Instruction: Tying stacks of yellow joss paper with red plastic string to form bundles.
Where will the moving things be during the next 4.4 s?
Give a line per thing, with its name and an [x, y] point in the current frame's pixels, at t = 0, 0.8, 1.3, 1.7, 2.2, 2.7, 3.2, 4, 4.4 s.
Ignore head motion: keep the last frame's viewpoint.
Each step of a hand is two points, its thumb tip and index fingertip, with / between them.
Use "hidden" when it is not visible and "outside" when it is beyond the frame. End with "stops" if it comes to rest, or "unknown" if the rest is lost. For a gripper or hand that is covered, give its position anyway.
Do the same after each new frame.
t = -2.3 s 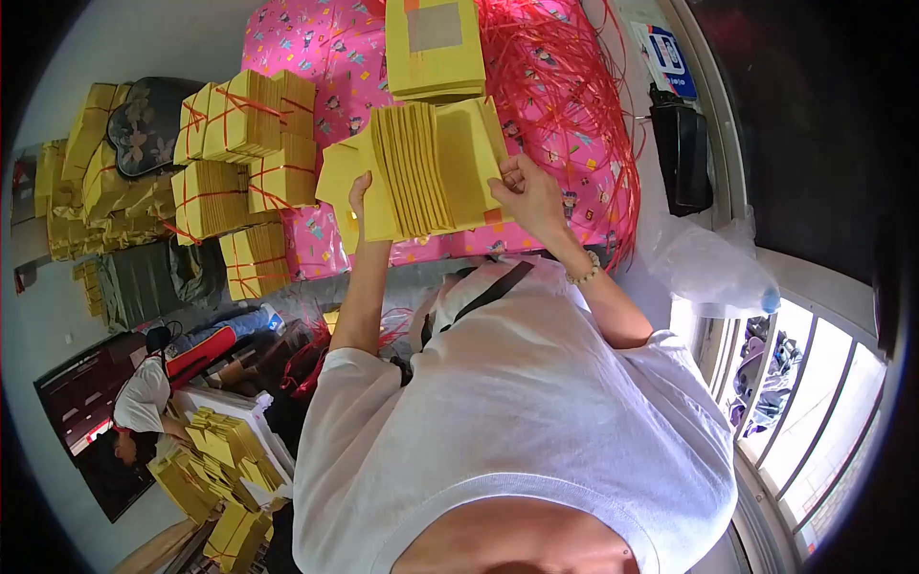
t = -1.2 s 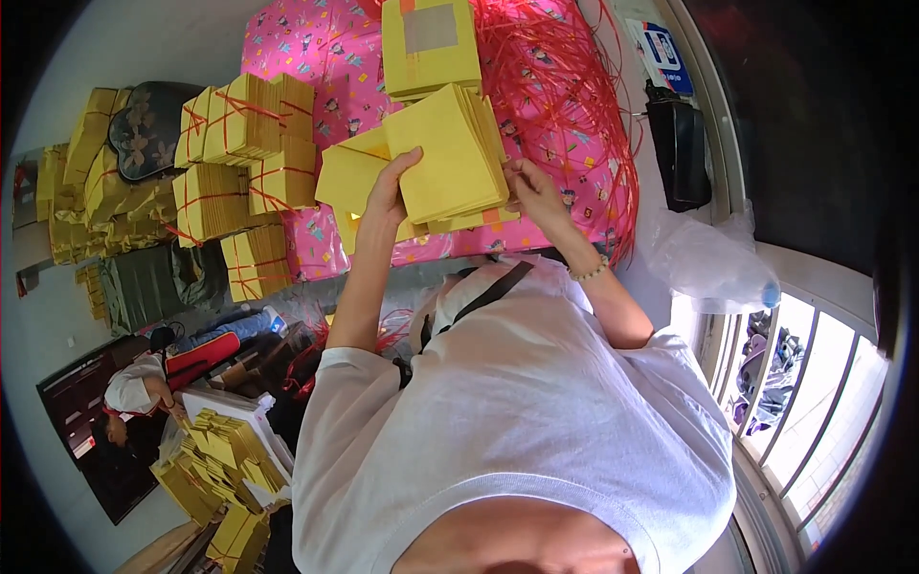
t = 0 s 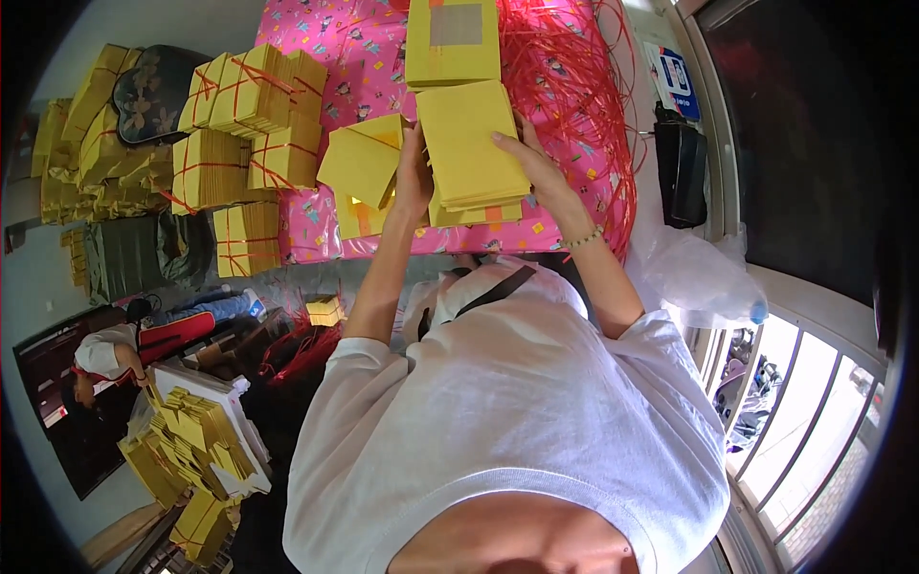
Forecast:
left hand: [414, 130]/[443, 125] [422, 146]/[449, 130] [428, 148]/[447, 126] [406, 127]/[443, 120] [418, 112]/[454, 107] [410, 89]/[438, 83] [422, 79]/[449, 87] stops
right hand: [496, 133]/[509, 112] [526, 156]/[518, 136] [511, 155]/[524, 119] [530, 126]/[524, 107] [524, 117]/[509, 99] [573, 159]/[556, 151] [466, 225]/[463, 216] stops

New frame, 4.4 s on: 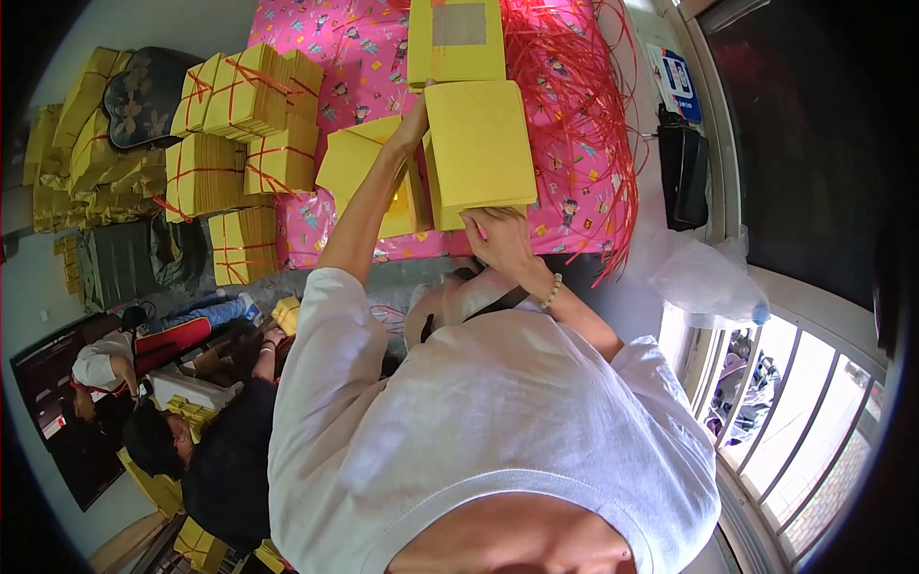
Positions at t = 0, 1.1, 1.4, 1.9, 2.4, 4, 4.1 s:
stack of yellow joss paper: [480, 145] [468, 143] [465, 146] [458, 152] [478, 148] stops
length of red plastic string: hidden hidden hidden [563, 115] [600, 39] [555, 125] [551, 105]
left hand: [430, 77]/[457, 88] [440, 91]/[455, 96] [428, 98]/[448, 105] [402, 125]/[415, 131] [375, 67]/[393, 63] [465, 21]/[524, 21] [437, 14]/[497, 8]
right hand: [471, 222]/[470, 217] [466, 221]/[464, 215] [510, 229]/[511, 225] [556, 115]/[565, 116] [604, 39]/[604, 38] [617, 219]/[609, 235] [620, 202]/[610, 220]

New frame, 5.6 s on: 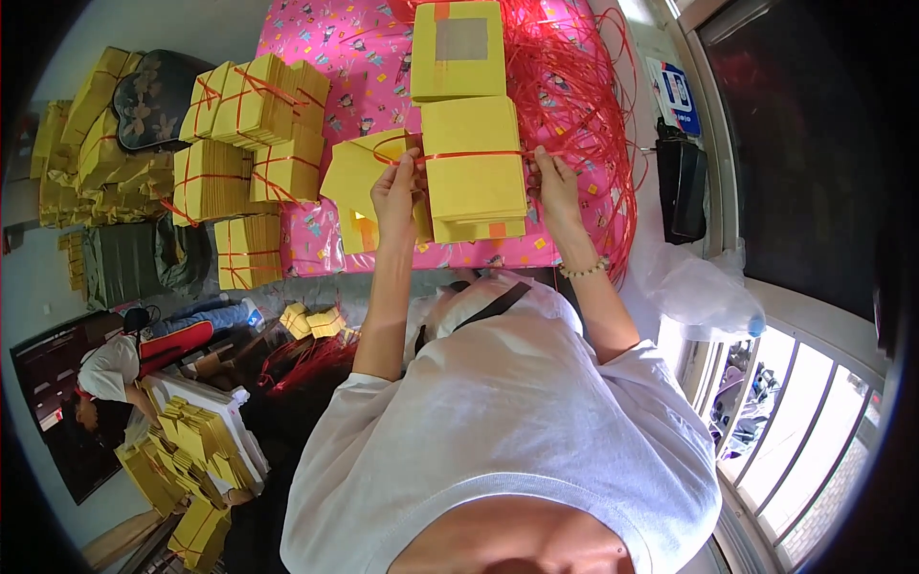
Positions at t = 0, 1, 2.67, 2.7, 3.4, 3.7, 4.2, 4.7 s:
stack of yellow joss paper: [472, 159] [482, 163] [500, 163] [501, 164] [493, 152] [475, 143] [480, 184] [481, 191]
length of red plastic string: [472, 154] [479, 160] [497, 161] [498, 162] [449, 151] [441, 146] [457, 169] [469, 149]
left hand: [406, 157]/[415, 153] [437, 166]/[443, 173] [445, 167]/[446, 168] [446, 166]/[447, 167] [436, 107]/[438, 101] [434, 145]/[443, 137] [475, 223]/[478, 214] [471, 178]/[472, 166]
right hand: [538, 149]/[531, 161] [520, 160]/[520, 168] [528, 160]/[523, 164] [529, 160]/[525, 164] [545, 92]/[525, 89] [501, 74]/[498, 80] [498, 124]/[500, 129] [480, 163]/[484, 152]

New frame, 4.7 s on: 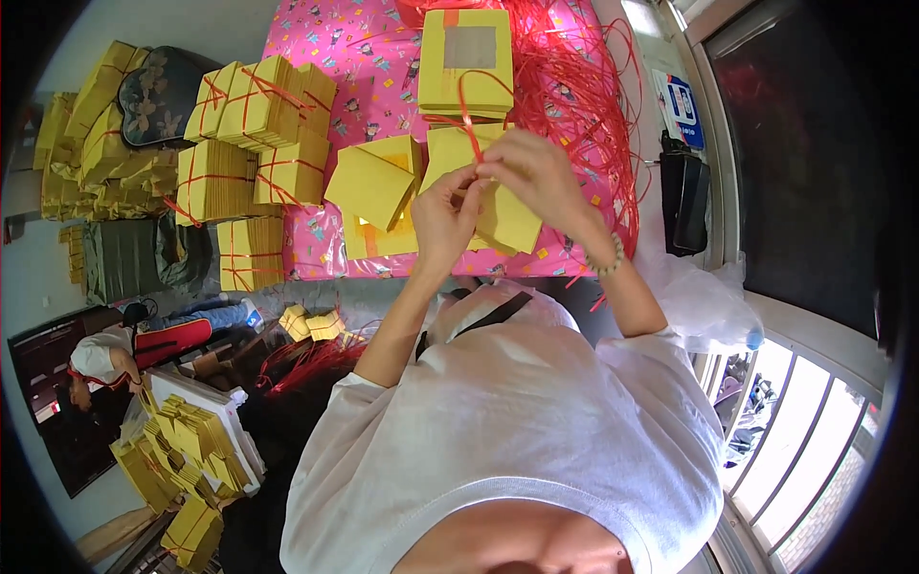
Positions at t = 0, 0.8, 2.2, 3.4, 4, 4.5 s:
length of red plastic string: [477, 158] [483, 166] [489, 176] [489, 188] stops
left hand: [478, 186]/[479, 174] [490, 171]/[488, 166] [489, 183]/[491, 173] [467, 202]/[469, 200] [426, 169]/[441, 171] [426, 162]/[430, 173]
right hand: [488, 172]/[492, 161] [514, 174]/[514, 161] [512, 153]/[522, 156] [557, 212]/[554, 219] [530, 217]/[531, 224] [529, 215]/[527, 223]

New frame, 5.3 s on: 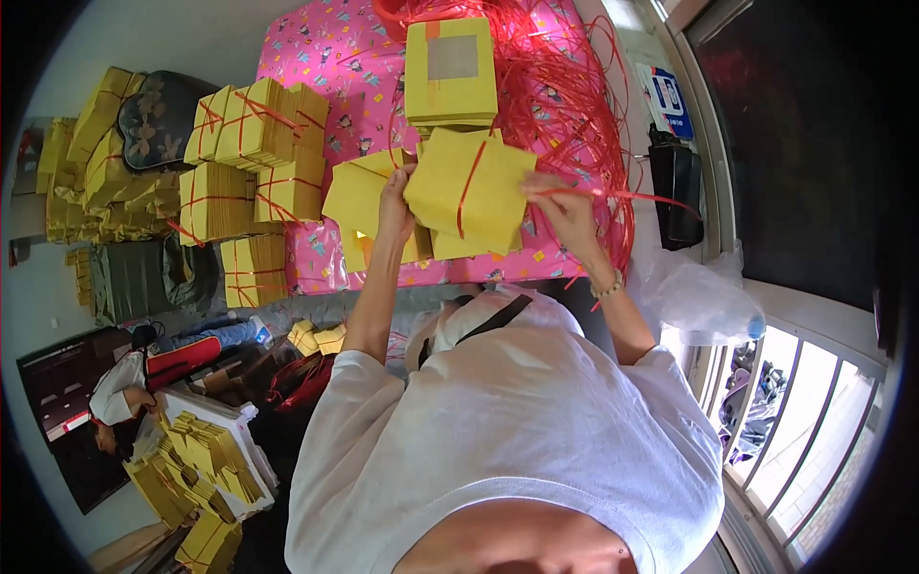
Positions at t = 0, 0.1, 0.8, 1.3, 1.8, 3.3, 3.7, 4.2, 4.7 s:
stack of yellow joss paper: [468, 188] [471, 202] stops
length of red plastic string: [471, 179] [474, 195] [508, 198] [507, 185] [518, 196] [503, 202] [495, 200] [502, 199] [501, 195]
left hand: [399, 168]/[415, 164] [399, 175]/[416, 171] [491, 199]/[496, 191] [520, 194]/[521, 202] [510, 211]/[526, 203] [507, 198]/[510, 195] [498, 195]/[499, 196] [508, 186]/[508, 192] [513, 189]/[507, 191]
right hand: [538, 195]/[529, 187] [535, 211]/[527, 204] [522, 196]/[507, 185] [526, 182]/[529, 177] [541, 193]/[531, 192] [527, 217]/[533, 223] [532, 218]/[533, 235] stops

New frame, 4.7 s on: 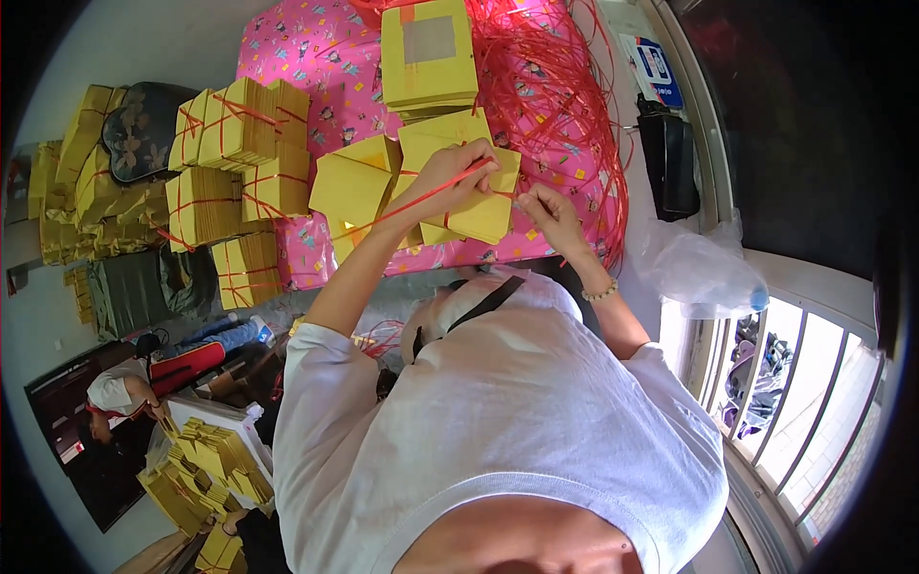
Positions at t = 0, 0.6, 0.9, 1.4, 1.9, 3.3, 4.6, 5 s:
length of red plastic string: [485, 175] [501, 170] [504, 177] [503, 172] [499, 200] [499, 188] stops
left hand: [496, 168]/[491, 170] [504, 178]/[505, 177] [508, 177]/[508, 171] [511, 189]/[509, 182] [501, 193]/[501, 190] [488, 196]/[503, 188] [487, 199]/[488, 190] [472, 198]/[473, 177]
right hand: [521, 200]/[526, 213] [515, 186]/[518, 180] [509, 178]/[517, 170] [513, 171]/[522, 170] [509, 238]/[511, 232] [523, 183]/[522, 169] [540, 185]/[544, 177] [538, 174]/[537, 162]

